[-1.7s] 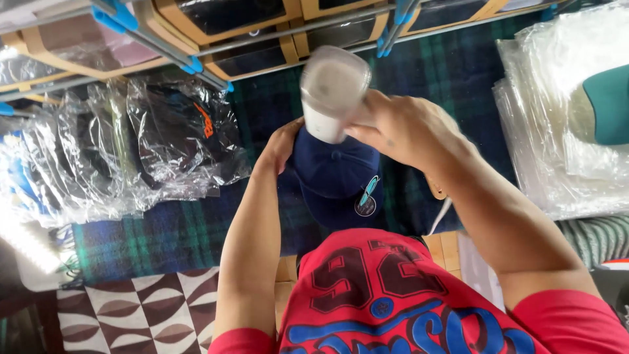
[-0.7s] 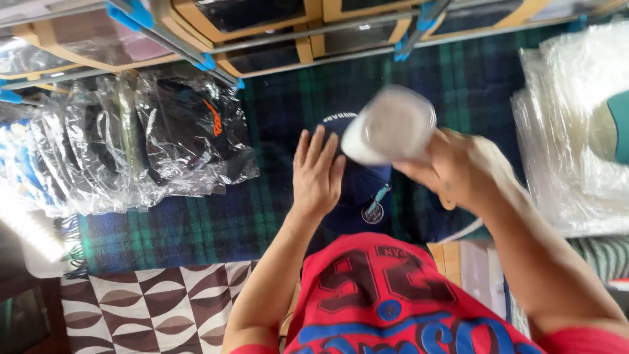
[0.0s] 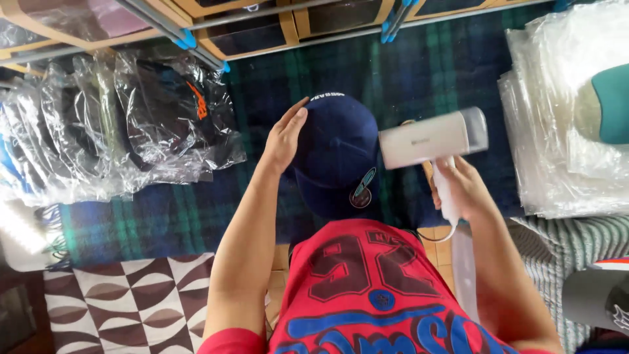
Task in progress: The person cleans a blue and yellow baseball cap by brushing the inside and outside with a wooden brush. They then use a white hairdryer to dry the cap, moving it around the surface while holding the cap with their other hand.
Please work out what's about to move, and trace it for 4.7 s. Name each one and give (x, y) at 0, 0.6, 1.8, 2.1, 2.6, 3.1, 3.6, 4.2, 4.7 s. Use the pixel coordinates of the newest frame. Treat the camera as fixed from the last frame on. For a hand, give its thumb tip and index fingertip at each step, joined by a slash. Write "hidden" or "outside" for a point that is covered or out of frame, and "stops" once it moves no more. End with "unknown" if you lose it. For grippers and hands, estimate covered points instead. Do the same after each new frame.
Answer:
white handheld dryer: (434, 143) (393, 186) (417, 189) (447, 193) (445, 206) (410, 184) (400, 195) (421, 168) (423, 136)
navy baseball cap: (337, 154) (330, 158) (335, 162) (334, 155) (338, 168) (350, 161) (351, 152) (348, 153) (345, 155)
left hand: (307, 108)/(310, 97) (304, 109)/(307, 100) (296, 110)/(287, 101) (357, 208)/(346, 208) (367, 190)/(376, 187) (349, 145)/(341, 113) (351, 144)/(341, 110) (349, 146)/(340, 114) (347, 147)/(338, 115)
right hand: (437, 160)/(432, 162) (393, 221)/(410, 213) (410, 217)/(434, 221) (439, 227)/(440, 222) (434, 222)/(435, 245) (399, 202)/(392, 204) (388, 210)/(378, 219) (412, 182)/(400, 193) (419, 149)/(409, 164)

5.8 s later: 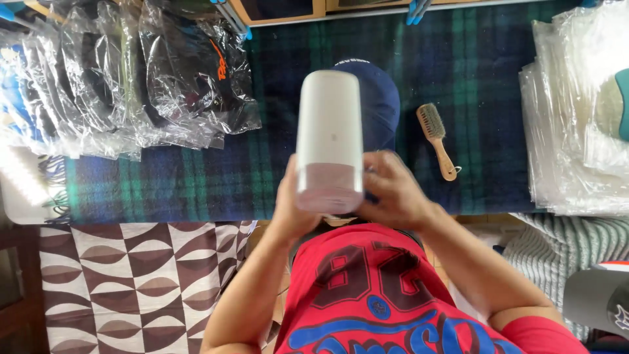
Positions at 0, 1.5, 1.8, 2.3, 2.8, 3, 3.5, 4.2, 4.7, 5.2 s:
white handheld dryer: (330, 143) (373, 146) (308, 189) (306, 184) (297, 176) (285, 164) (308, 178) (369, 148) (271, 123) (267, 113)
navy baseball cap: (374, 110) (332, 111) (351, 129) (355, 130) (352, 130) (353, 129) (353, 123) (337, 112) (353, 128) (353, 124)
left hand: (330, 191)/(314, 166) (363, 171)/(331, 151) (293, 182)/(293, 174) (325, 198)/(326, 199) (317, 188)/(322, 194) (302, 181)/(307, 186) (326, 198)/(307, 177) (348, 169)/(333, 162) (288, 149)/(279, 158) (283, 133)/(270, 143)
right hand: (339, 201)/(339, 181) (323, 77)/(322, 71) (321, 78)/(320, 71) (324, 78)/(325, 71) (322, 77)/(323, 68) (324, 79)/(324, 69) (320, 74)/(322, 68) (322, 72)/(322, 67) (335, 48)/(336, 49) (367, 44)/(366, 55)

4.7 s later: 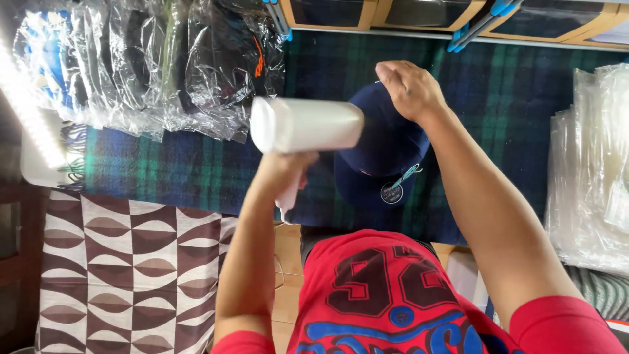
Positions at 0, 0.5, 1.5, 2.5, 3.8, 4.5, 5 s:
white handheld dryer: (303, 128) (303, 120) (286, 146) (445, 216) (397, 202) (388, 206) (355, 193)
left hand: (315, 157)/(305, 164) (317, 142)/(301, 149) (304, 166)/(296, 144) (402, 164)/(399, 158) (335, 175)/(339, 176) (332, 174)/(338, 171) (321, 174)/(333, 174)
right hand: (381, 66)/(378, 65) (412, 65)/(408, 76) (389, 173)/(387, 169) (460, 247)/(472, 229) (415, 226)/(425, 208) (404, 230)/(412, 215) (368, 220)/(378, 197)

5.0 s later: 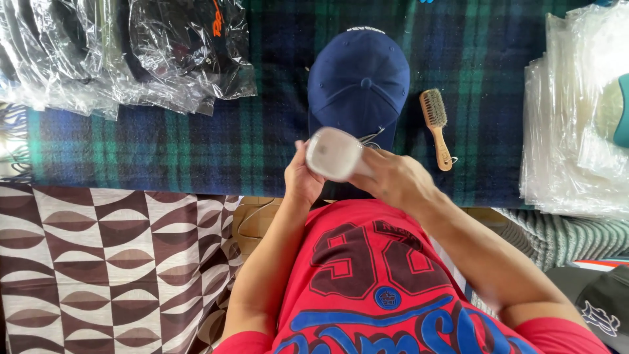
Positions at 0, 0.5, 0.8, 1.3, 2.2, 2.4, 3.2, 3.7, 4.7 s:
white handheld dryer: (334, 154) (476, 133) (438, 131) (458, 91) (465, 97) (391, 50) (253, 98) (254, 111) (253, 105)
wooden brush: (436, 127) (436, 127) (436, 127) (436, 127) (436, 127) (436, 127) (456, 99) (417, 56) (414, 90)
left hand: (298, 142)/(310, 142) (317, 144)/(318, 144) (322, 110)/(308, 85) (341, 98)/(329, 70) (433, 154)/(413, 103) (392, 118)/(384, 102) (254, 122)/(251, 126) (252, 130)/(245, 135) (316, 114)/(306, 93)
right hand: (349, 181)/(358, 156) (470, 164)/(476, 159) (432, 176)/(430, 169) (441, 131)/(460, 129) (429, 155)/(424, 154) (374, 146)/(377, 120) (447, 127)/(455, 124) (433, 87)/(432, 65) (434, 90)/(421, 99)

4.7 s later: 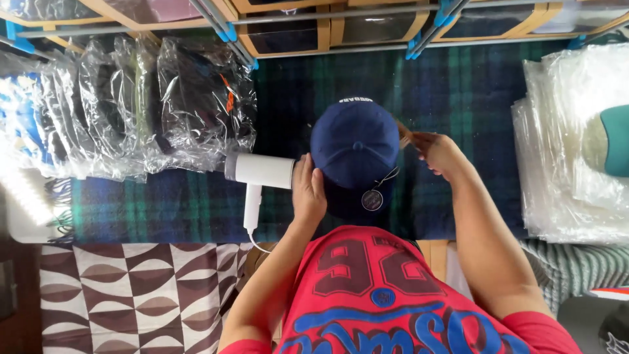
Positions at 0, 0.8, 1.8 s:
wooden brush: (406, 137) (307, 109) (301, 157)
left hand: (317, 171)/(307, 152) (301, 124)/(294, 119) (302, 167)/(303, 174)
right hand: (424, 136)/(414, 143) (409, 168)/(409, 162) (400, 159)/(401, 150)

